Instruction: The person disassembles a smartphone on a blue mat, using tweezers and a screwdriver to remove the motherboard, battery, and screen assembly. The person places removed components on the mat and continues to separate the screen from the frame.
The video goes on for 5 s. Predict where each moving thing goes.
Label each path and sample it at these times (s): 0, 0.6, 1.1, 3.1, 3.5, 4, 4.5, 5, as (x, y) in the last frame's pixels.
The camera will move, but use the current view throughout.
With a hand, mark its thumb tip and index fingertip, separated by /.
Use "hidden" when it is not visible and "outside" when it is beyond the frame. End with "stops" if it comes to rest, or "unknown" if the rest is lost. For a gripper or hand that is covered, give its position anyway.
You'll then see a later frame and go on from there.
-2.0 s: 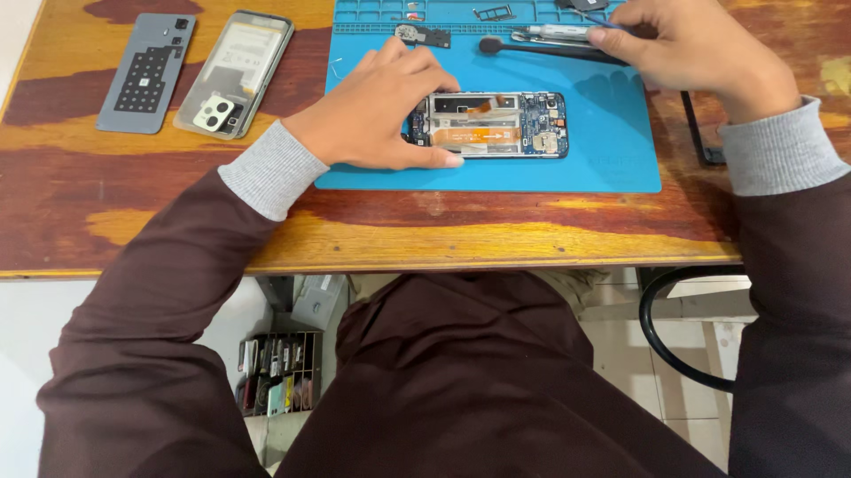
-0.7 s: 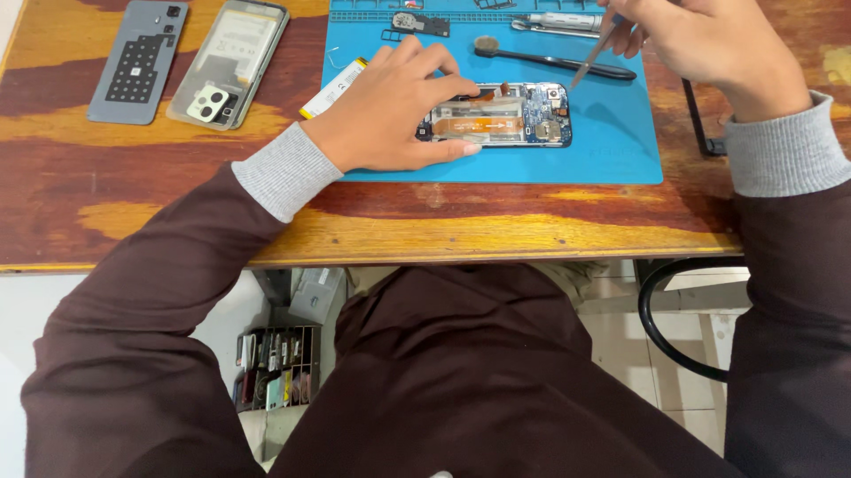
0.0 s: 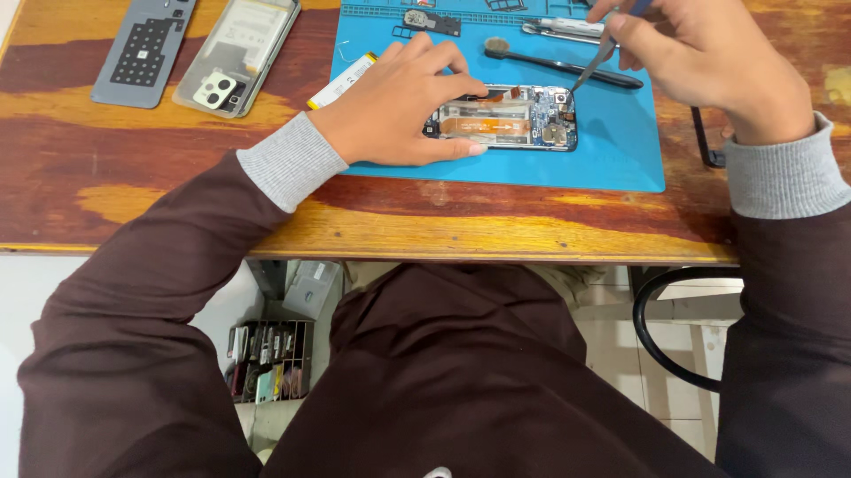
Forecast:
blue-handled metal tool: (613, 40) (614, 40) (604, 45) hidden (599, 46) (612, 4) outside (657, 2)
black toothbrush: (561, 65) (561, 65) (561, 65) (561, 65) (560, 67) outside outside (579, 20)
phone motherboard: (552, 117) (552, 117) (552, 117) (493, 44) (441, 18) (443, 12) (441, 17) (449, 8)
left hand: (474, 151)/(479, 94) (474, 152)/(479, 92) (473, 151)/(479, 90) (489, 38)/(520, 42) outside/(478, 29) outside/(491, 23) outside/(487, 11) outside/(498, 7)
right hand: (616, 19)/(604, 11) (605, 30)/(593, 19) (624, 2)/(616, 18) unknown

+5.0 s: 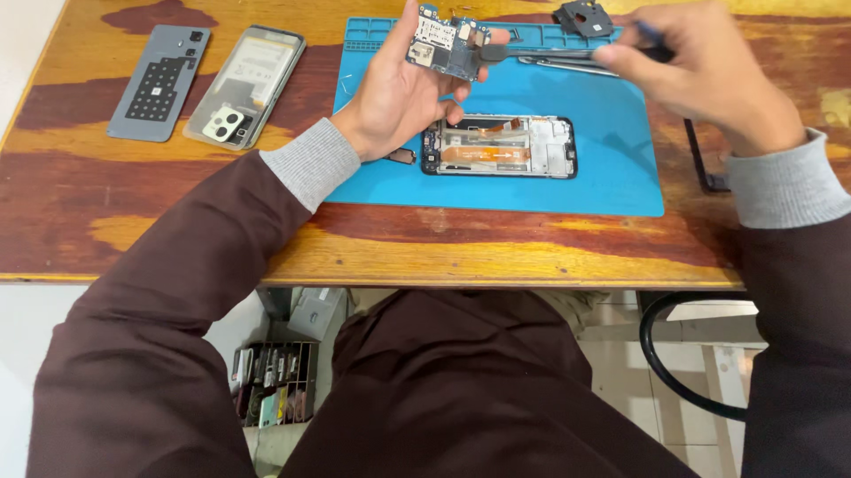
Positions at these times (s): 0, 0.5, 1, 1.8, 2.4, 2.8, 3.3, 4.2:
blue-handled metal tool: (648, 32) (615, 51) (602, 55) (612, 56) (611, 38) (591, 52) hidden hidden
black toothbrush: (569, 54) (545, 78) (527, 79) (526, 76) (526, 58) (514, 71) (556, 46) (569, 61)
phone motherboard: (448, 45) (450, 52) (451, 58) (453, 70) (454, 76) (453, 73) (456, 74) (461, 88)
left hand: (410, 7)/(495, 41) (418, 11)/(498, 48) (417, 16)/(503, 64) (421, 21)/(500, 66) (423, 26)/(503, 76) (427, 32)/(500, 70) (426, 35)/(495, 77) (439, 41)/(500, 65)
right hand: (599, 58)/(624, 71) (576, 79)/(604, 85) (563, 82)/(590, 90) (559, 77)/(599, 90) (568, 69)/(597, 76) (561, 77)/(585, 83) (599, 51)/(619, 70) (618, 67)/(635, 63)

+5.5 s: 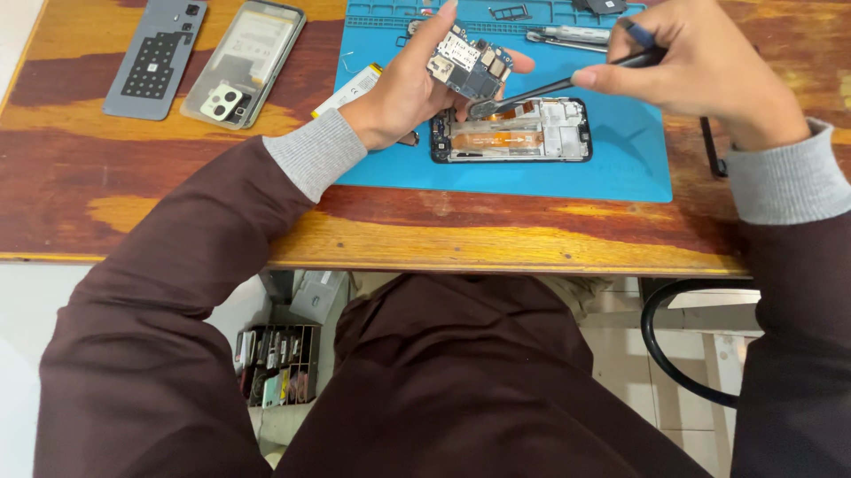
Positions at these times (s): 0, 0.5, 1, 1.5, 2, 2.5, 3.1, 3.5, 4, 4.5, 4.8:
blue-handled metal tool: (638, 33) (646, 18) (649, 18) (684, 15) (676, 11) (646, 20) (677, 1) (641, 9) (653, 12) (629, 14) (622, 17)
black toothbrush: (566, 82) (571, 64) (567, 59) (592, 49) (581, 38) (561, 53) (589, 19) (566, 30) (568, 23) (549, 30) (546, 32)
phone motherboard: (469, 65) (469, 58) (469, 52) (469, 52) (478, 66) (481, 63) (463, 38) (471, 44) (473, 51) stops
left hand: (450, 6)/(523, 59) (448, 9)/(511, 42) (449, 1)/(513, 46) (447, 5)/(516, 47) (454, 7)/(528, 64) (459, 10)/(530, 55) (466, 13)/(468, 28) (471, 15)/(494, 19) (470, 18)/(500, 27) (446, 0)/(505, 39) outside/(510, 46)
right hand: (591, 80)/(631, 86) (592, 59)/(628, 67) (591, 54)/(629, 63) (613, 47)/(648, 54) (611, 40)/(640, 55) (589, 50)/(627, 66) (620, 18)/(644, 37) (598, 36)/(634, 44) (605, 27)/(638, 40) (584, 35)/(619, 49) (574, 34)/(615, 51)

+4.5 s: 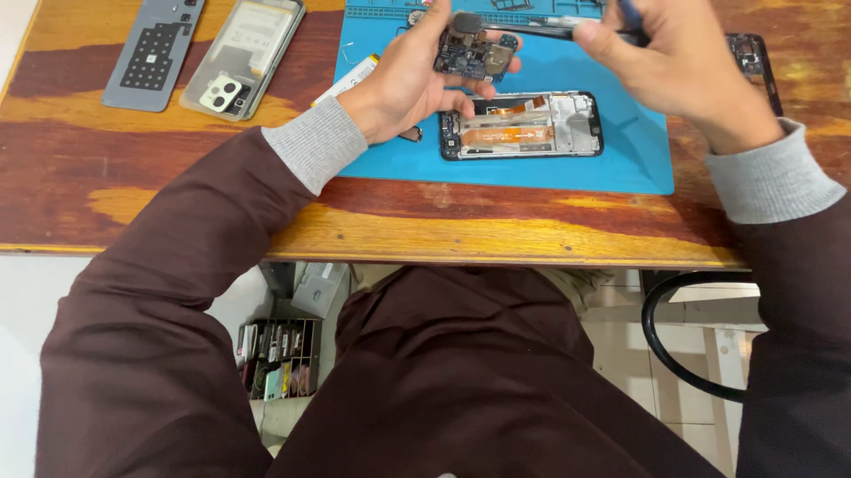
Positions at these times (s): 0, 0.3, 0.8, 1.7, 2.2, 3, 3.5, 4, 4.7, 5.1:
blue-handled metal tool: (628, 15) (620, 17) (619, 31) (609, 31) (597, 29) (619, 17) (631, 11) (642, 10) (634, 14) (623, 19)
black toothbrush: (548, 31) (546, 32) (549, 64) (546, 59) (539, 55) outside (561, 66) stops
phone motherboard: (475, 54) (474, 57) (469, 52) (469, 48) (468, 51) (468, 43) (474, 39) (474, 42) (498, 65) (500, 64)
left hand: (445, 0)/(505, 39) outside/(509, 46) outside/(507, 38) outside/(497, 30) outside/(497, 39) outside/(503, 17) outside/(488, 15) outside/(486, 22) (503, 119)/(513, 19) (502, 120)/(516, 13)
right hand: (583, 35)/(618, 49) (573, 35)/(613, 51) (569, 62)/(613, 74) (566, 66)/(608, 65) (554, 64)/(594, 54) outside/(645, 1) (607, 15)/(628, 43) (613, 11)/(622, 28) (607, 17)/(619, 27) (597, 27)/(616, 52)

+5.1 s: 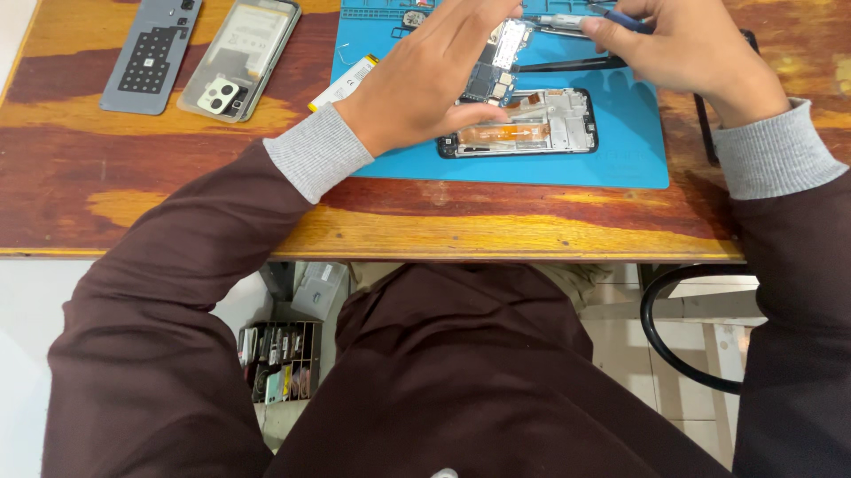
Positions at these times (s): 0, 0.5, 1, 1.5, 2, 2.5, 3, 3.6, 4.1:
blue-handled metal tool: (616, 17) (606, 22) (607, 26) (597, 41) (659, 27) (712, 15) (722, 22) (733, 32) (753, 21)
black toothbrush: (556, 66) (556, 66) (556, 66) (556, 66) (617, 42) (644, 64) (661, 47) (630, 96) (636, 73)
phone motherboard: (495, 62) (496, 64) (501, 63) (479, 49) (457, 68) (453, 62) (449, 56) stops
left hand: (498, 118)/(510, 11) (499, 121)/(514, 8) (493, 125)/(522, 7) (505, 73)/(485, 44) (483, 93)/(473, 21) (505, 140)/(508, 53) (512, 164)/(537, 94) stops
right hand: (590, 26)/(609, 50) (585, 35)/(608, 52) (586, 38)/(604, 51) (576, 59)/(596, 47) (672, 8)/(669, 25) (682, 42)/(696, 40) (702, 33)/(715, 37) (687, 68)/(684, 74) (693, 57)/(700, 71)

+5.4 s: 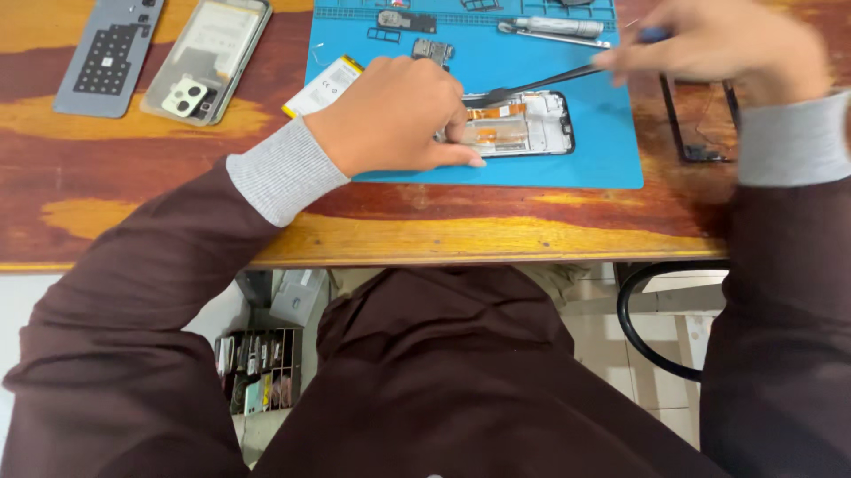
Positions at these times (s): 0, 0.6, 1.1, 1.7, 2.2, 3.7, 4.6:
blue-handled metal tool: (649, 35) (632, 30) (623, 30) (609, 31) hidden outside outside
black toothbrush: (553, 80) (544, 75) (596, 17) (560, 64) stops
phone frame with orange flex cable: (495, 126) (497, 122) (502, 112) (447, 48) (435, 61) (459, 65) (439, 39)
left hand: (478, 168)/(442, 143) (471, 164)/(436, 134) (491, 152)/(496, 70) (446, 33)/(449, 51) outside/(487, 12) (406, 4)/(493, 51) outside/(471, 21)
right hand: (602, 68)/(620, 77) (592, 75)/(620, 66) outside (592, 47)/(618, 61) outside/(593, 5) outside outside

